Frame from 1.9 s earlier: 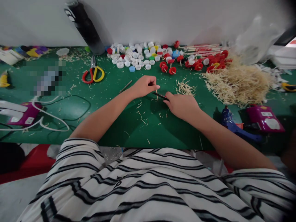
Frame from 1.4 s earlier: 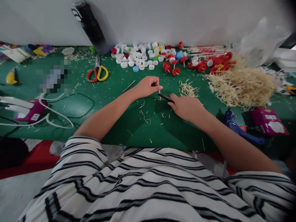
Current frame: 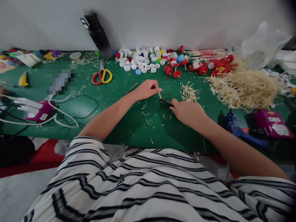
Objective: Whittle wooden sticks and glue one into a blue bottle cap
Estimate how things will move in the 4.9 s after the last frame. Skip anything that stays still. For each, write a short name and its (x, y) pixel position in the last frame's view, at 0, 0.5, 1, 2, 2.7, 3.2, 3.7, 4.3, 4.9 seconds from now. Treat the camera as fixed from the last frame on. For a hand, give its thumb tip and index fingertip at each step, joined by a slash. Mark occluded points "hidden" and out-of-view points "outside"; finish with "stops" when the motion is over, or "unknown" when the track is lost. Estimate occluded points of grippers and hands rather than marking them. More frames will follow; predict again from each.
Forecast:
black-bladed knife: (168, 104) (166, 99) (167, 99) (168, 100) (165, 99) (166, 100) (167, 101) (168, 103) (171, 98)
left hand: (161, 90)/(155, 91) (162, 91)/(159, 92) (163, 91)/(159, 92) (161, 90)/(157, 92) (161, 91)/(157, 92) (161, 91)/(157, 92) (162, 91)/(158, 92) (161, 91)/(158, 92) (162, 91)/(161, 93)

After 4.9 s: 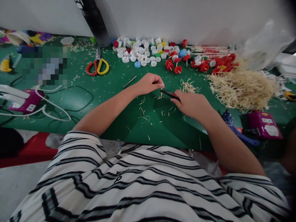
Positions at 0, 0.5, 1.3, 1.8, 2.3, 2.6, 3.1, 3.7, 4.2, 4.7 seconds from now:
black-bladed knife: (171, 95) (167, 95) (168, 99) (168, 101) (168, 95) (168, 95) (169, 98) (168, 96) (168, 97) (169, 101)

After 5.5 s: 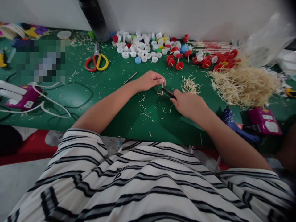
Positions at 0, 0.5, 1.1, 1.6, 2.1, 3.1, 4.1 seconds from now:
right hand: (172, 99)/(174, 97) (172, 100)/(175, 98) (174, 101)/(178, 102) (177, 98)/(176, 97) (171, 97)/(165, 90) stops

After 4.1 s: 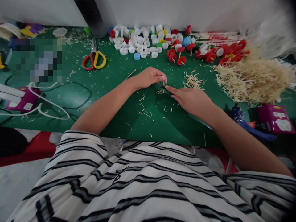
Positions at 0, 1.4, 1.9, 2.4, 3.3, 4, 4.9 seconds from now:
black-bladed knife: (168, 91) (156, 94) (174, 66) (208, 10) (167, 91) stops
left hand: (165, 79)/(164, 84) (164, 71)/(162, 77) (163, 71)/(162, 77) (164, 72)/(162, 77) (164, 84)/(162, 85) (164, 82)/(160, 84) (165, 83)/(158, 82)
right hand: (172, 96)/(166, 87) (163, 97)/(151, 93) unknown

